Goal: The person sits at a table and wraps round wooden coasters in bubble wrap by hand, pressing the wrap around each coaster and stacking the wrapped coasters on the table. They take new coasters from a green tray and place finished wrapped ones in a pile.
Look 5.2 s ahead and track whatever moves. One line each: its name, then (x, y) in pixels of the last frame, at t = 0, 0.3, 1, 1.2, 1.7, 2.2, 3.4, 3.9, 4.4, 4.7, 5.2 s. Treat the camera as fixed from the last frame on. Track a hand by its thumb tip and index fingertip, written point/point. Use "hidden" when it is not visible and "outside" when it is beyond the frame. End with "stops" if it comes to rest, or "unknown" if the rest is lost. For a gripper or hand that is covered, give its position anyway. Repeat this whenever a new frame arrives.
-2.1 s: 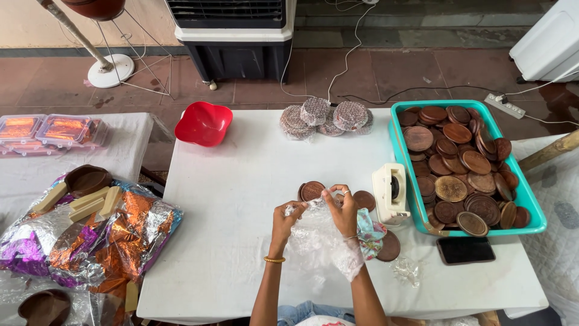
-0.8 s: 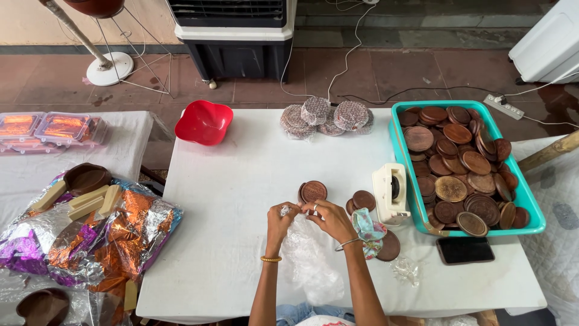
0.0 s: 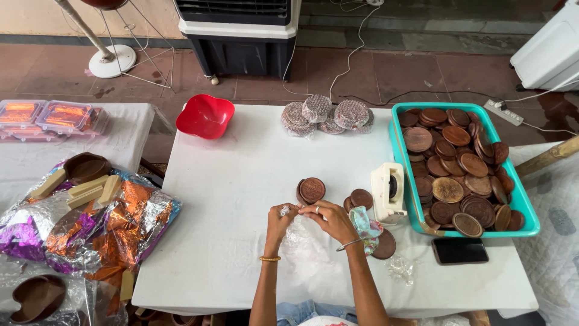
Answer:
clear bubble wrap sheet: (306, 249) (311, 254) (295, 262) (282, 264) (279, 253) (289, 254) (280, 249) (280, 246) (281, 238) (283, 243) (286, 243)
left hand: (297, 208)/(299, 213) (297, 207)/(298, 216) (292, 219)/(292, 224) (289, 225)/(286, 226) (271, 218)/(278, 214) (283, 210)/(278, 212) (279, 210)/(275, 213) (277, 208)/(274, 213) (278, 222)/(275, 207) (270, 220)/(265, 216) (276, 216)/(274, 213)
right hand: (305, 217)/(301, 209) (303, 220)/(302, 214) (297, 231)/(298, 228) (297, 237)/(298, 236) (307, 244)/(309, 243) (374, 227)/(374, 226) (397, 257)/(419, 261) (381, 222)/(391, 222) (300, 206)/(300, 205) (309, 201)/(307, 203) (318, 206)/(332, 195)

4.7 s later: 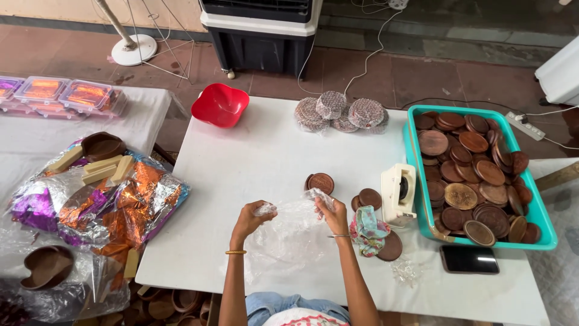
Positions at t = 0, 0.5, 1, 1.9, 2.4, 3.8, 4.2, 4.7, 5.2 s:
clear bubble wrap sheet: (288, 237) (290, 238) (293, 252) (298, 249) (301, 251) (300, 239) (302, 243) (302, 242) (298, 235)
left hand: (276, 214)/(272, 209) (282, 209)/(281, 207) (301, 224)/(298, 216) (310, 220)/(302, 211) (301, 215)/(294, 218) (278, 196)/(280, 198) (288, 203)/(295, 208) (300, 218)/(295, 214) (292, 204)/(290, 208)
right hand: (317, 198)/(315, 200) (326, 204)/(340, 194) (304, 214)/(304, 210) (312, 213)/(308, 210) (318, 207)/(315, 208) (328, 211)/(329, 211) (325, 208)/(317, 214) (317, 218)/(318, 219) (312, 228)/(318, 230)

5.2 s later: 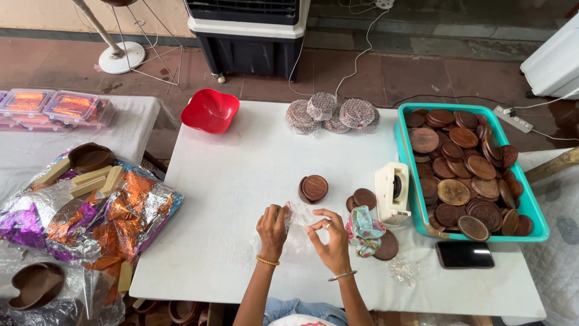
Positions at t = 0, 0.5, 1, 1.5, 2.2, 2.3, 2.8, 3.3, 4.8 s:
clear bubble wrap sheet: (294, 237) (286, 237) (289, 244) (290, 243) (278, 244) (280, 246) (283, 253) (299, 251) (298, 257)
left hand: (286, 207)/(284, 211) (269, 206)/(267, 204) (279, 208)/(271, 208) (281, 212)/(274, 209) (276, 216)/(269, 216) (276, 217)/(270, 216) (272, 220)/(267, 217) (287, 217)/(279, 219) (297, 214)/(296, 217)
right hand: (307, 229)/(314, 231) (311, 279)/(318, 278) (364, 240)/(363, 237) (410, 257)/(415, 253) (418, 264)/(416, 268) (415, 265)/(419, 271) (409, 266)/(458, 274) (313, 220)/(326, 203) (312, 209)/(313, 208)

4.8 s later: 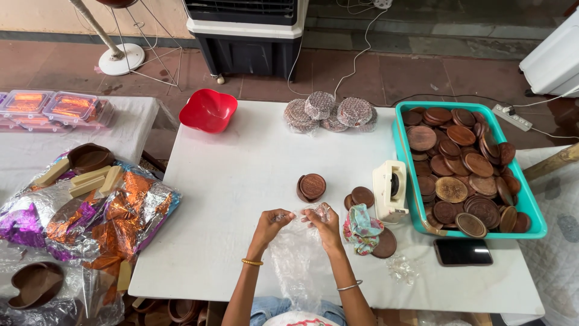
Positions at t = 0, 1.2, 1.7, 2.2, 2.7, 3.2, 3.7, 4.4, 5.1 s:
clear bubble wrap sheet: (295, 258) (267, 237) (286, 273) (295, 267) (299, 265) (295, 261) (294, 257) (304, 269) (300, 274)
left hand: (293, 215)/(293, 218) (270, 202)/(275, 203) (300, 223)/(298, 225) (286, 213)/(286, 198) (287, 220)/(293, 215) (291, 215)/(293, 216) (288, 212)/(288, 217) (260, 215)/(263, 214) (266, 216)/(268, 215)
right hand: (308, 210)/(310, 209) (292, 280)/(281, 245) (296, 222)/(301, 204) (303, 218)/(306, 214) (299, 221)/(301, 209) (302, 219)/(302, 219) (305, 220)/(305, 222) (392, 235)/(393, 234) (393, 253)/(419, 260)

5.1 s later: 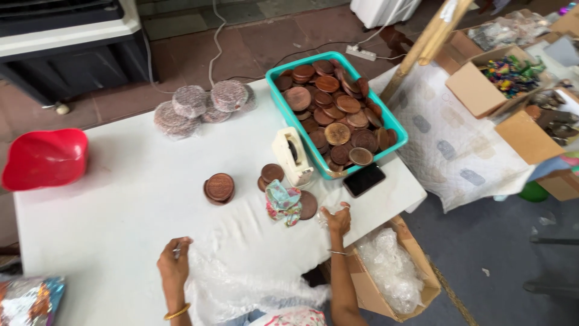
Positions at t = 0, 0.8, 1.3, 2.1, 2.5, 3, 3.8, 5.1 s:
clear bubble wrap sheet: (246, 276) (251, 281) (238, 278) (242, 277) (242, 278) (244, 279) (260, 272) (261, 274)
left hand: (185, 242)/(187, 239) (187, 236)/(184, 240) (175, 242)/(173, 243) (168, 242)/(168, 242) (164, 244)/(172, 241) (161, 243)/(172, 239) (220, 240)/(208, 229) (226, 234)/(225, 230)
right hand: (320, 209)/(342, 204) (214, 263)/(212, 256) (227, 232)/(227, 224) (241, 221)/(240, 220) (240, 222)/(239, 220) (241, 232)/(235, 228) (239, 231)/(243, 234) (240, 221)/(236, 225)

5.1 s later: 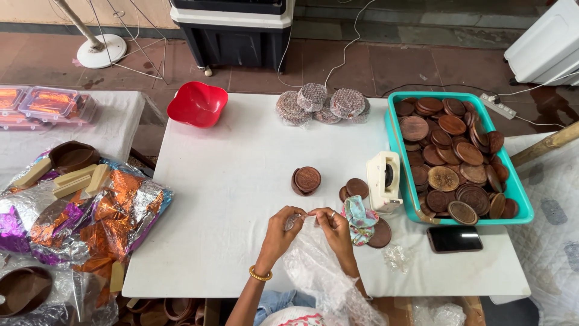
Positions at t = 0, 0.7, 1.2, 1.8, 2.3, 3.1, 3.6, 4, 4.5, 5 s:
clear bubble wrap sheet: (318, 270) (321, 270) (320, 272) (316, 272) (316, 275) (314, 272) (321, 273) (322, 275) (299, 245) (298, 241)
left hand: (304, 218)/(303, 215) (306, 224)/(305, 218) (310, 234)/(306, 234) (307, 230)/(304, 231) (310, 233)/(307, 234) (307, 227)/(307, 223) (306, 233)/(311, 229) (309, 235)/(310, 233) (303, 222)/(303, 217) (295, 218)/(294, 215)
right hand: (317, 214)/(311, 215) (315, 216)/(315, 215) (316, 213)/(315, 215) (315, 218)/(313, 215) (314, 221)/(312, 219) (318, 215)/(315, 213) (320, 216)/(318, 214) (357, 210)/(358, 204) (398, 251)/(401, 252) (372, 239)/(378, 242)

